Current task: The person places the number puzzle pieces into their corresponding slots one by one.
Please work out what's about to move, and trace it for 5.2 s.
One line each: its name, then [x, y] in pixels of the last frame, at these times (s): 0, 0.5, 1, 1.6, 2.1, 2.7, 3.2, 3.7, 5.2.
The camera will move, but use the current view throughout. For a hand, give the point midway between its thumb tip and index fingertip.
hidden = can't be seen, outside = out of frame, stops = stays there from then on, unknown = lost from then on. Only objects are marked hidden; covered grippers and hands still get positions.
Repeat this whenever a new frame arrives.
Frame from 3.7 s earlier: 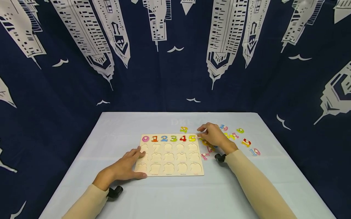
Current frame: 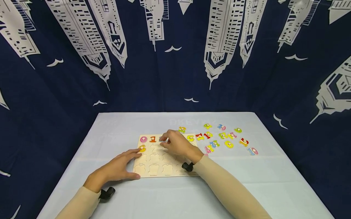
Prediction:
pink number 7 piece: [203, 156] [203, 156] [203, 156] [203, 156] [203, 156] [200, 152] [176, 147] [156, 148] [154, 148]
right hand: [164, 143] [190, 140] [208, 142] [216, 145] [206, 156] [205, 151] [180, 146] [161, 147] [189, 142]

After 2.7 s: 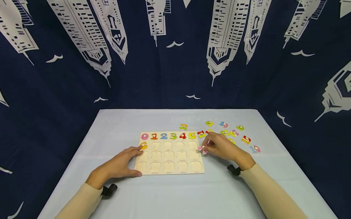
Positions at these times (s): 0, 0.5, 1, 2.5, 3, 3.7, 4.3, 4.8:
pink number 7 piece: [202, 150] [178, 144] [158, 145] stops
yellow number 8 piece: [232, 141] [232, 141] [232, 141] [232, 141] [231, 142] [230, 143] [219, 140] [191, 141]
right hand: [207, 149] [182, 144] [162, 144] [190, 140] [222, 138] [233, 143] [221, 139] [194, 141]

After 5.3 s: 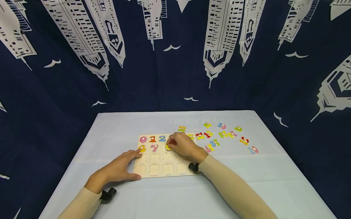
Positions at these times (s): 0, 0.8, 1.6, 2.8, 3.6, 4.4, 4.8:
green number 9 piece: [238, 129] [238, 129] [238, 129] [237, 129] [235, 129] [204, 138] [186, 147]
right hand: [172, 146] [172, 146] [212, 131] [242, 129] [239, 128] [207, 137] [191, 145]

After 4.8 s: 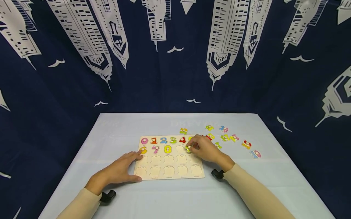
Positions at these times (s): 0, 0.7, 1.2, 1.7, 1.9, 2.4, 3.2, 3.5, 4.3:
green number 9 piece: [188, 149] [180, 149] stops
blue and pink number 10 piece: [256, 154] [256, 154] [256, 154] [256, 154] [256, 154] [255, 154] [254, 153] [248, 152] [208, 148]
right hand: [193, 148] [184, 148] [183, 149] [200, 145] [215, 143] [249, 149] [256, 152] [252, 151] [211, 148]

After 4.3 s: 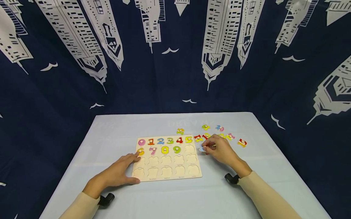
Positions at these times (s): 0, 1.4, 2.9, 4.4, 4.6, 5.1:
blue and pink number 10 piece: [204, 148] [190, 149] stops
yellow and red number 11 piece: [198, 138] [197, 139] [190, 141] [144, 162] [141, 162] [140, 162]
right hand: [207, 148] [198, 142] [193, 141] [145, 160] stops

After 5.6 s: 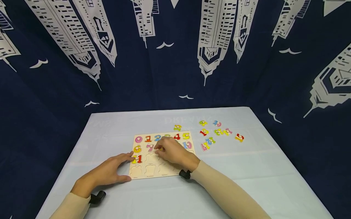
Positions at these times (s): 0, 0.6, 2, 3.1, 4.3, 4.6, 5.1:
green and blue number 12 piece: [210, 141] hidden [204, 140] [150, 159] stops
right hand: [159, 151] [203, 137] [206, 137] [152, 157] [176, 148] [190, 143] [208, 134]

